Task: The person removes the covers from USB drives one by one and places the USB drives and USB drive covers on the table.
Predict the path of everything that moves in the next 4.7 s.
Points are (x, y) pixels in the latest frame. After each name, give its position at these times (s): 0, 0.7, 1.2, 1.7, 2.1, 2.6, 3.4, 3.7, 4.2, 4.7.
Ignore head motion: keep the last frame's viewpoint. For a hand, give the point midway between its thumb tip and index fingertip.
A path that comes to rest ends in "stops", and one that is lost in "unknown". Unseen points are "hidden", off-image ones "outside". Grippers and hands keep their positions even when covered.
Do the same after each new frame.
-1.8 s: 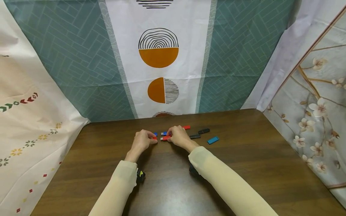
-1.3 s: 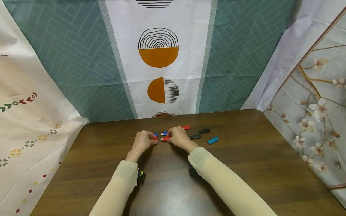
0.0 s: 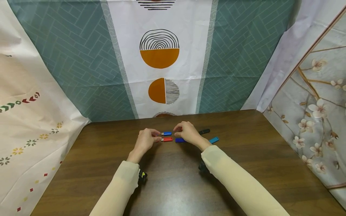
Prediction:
dark blue USB drive: (180, 140) (180, 140) (180, 140) (182, 140) (183, 138) (187, 138) (189, 140) (189, 142) (190, 144) (189, 145)
dark blue USB cap: (176, 140) (176, 140) (176, 140) (178, 140) (179, 139) (182, 138) (185, 140) (184, 142) (184, 144) (183, 145)
left hand: (160, 137) (167, 136) (174, 138) (176, 139) (177, 138) (179, 137) (182, 140) (182, 142) (183, 145) (183, 146)
right hand: (172, 133) (181, 138) (181, 140) (181, 142) (183, 139) (187, 139) (189, 142) (188, 144) stops

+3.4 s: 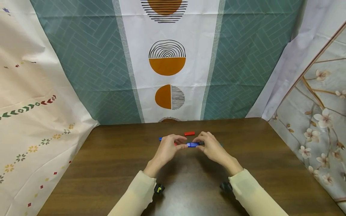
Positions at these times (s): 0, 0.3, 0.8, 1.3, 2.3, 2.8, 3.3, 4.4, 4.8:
dark blue USB cap: (189, 145) (189, 146) (188, 148) (187, 149) (185, 149) (185, 149) (183, 148) (177, 144) (170, 144)
left hand: (186, 144) (187, 146) (187, 148) (187, 150) (185, 151) (185, 150) (183, 149) (177, 145) (170, 144)

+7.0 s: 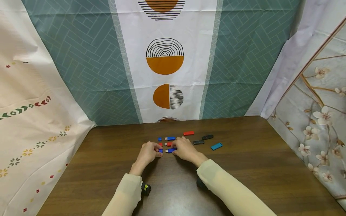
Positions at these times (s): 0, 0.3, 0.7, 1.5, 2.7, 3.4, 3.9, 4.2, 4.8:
left hand: (161, 153) (161, 152) (164, 148) (176, 145) (180, 138) (182, 134) stops
right hand: (170, 152) (171, 151) (181, 144) (201, 140) (198, 133) (192, 131) (189, 132) stops

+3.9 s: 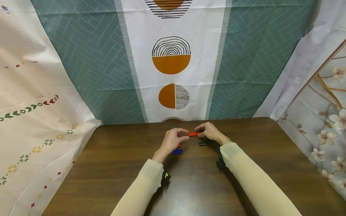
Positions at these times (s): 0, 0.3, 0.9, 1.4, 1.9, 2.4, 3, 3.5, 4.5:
red USB drive: (194, 134) (194, 134) (194, 134) (196, 133) (196, 136) (195, 142) (193, 146) stops
red USB cap: (190, 135) (190, 134) (190, 134) (191, 133) (191, 136) (190, 142) (188, 146) stops
left hand: (187, 136) (187, 135) (188, 135) (188, 134) (188, 136) (188, 141) (188, 146) stops
right hand: (195, 133) (194, 133) (194, 135) (195, 133) (196, 136) (195, 142) (193, 147) stops

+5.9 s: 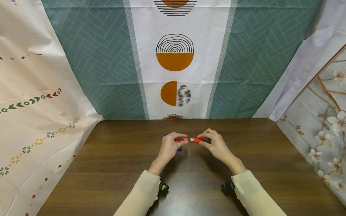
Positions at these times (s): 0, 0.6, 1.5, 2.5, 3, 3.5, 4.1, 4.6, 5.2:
red USB drive: (197, 140) (197, 136) (198, 132) (197, 135) stops
red USB cap: (185, 139) (184, 134) (188, 131) (189, 135) (188, 135) hidden hidden hidden hidden
left hand: (186, 139) (185, 134) (188, 132) (189, 136) (189, 135) (189, 133) (191, 135) (196, 137) (198, 139)
right hand: (196, 141) (196, 137) (198, 133) (197, 136) (197, 135) (201, 132) (205, 136) (205, 139) (204, 142)

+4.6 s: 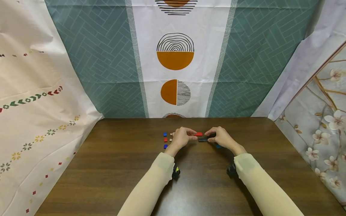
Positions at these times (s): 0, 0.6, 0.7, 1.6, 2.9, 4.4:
dark gray USB drive: (203, 140) (203, 140) (203, 140) (202, 138) (194, 140) (195, 140)
left hand: (195, 135) (197, 137) (197, 137) (196, 136) (189, 140) (191, 141)
right hand: (205, 138) (203, 141) (203, 141) (202, 139) (194, 142) (195, 142)

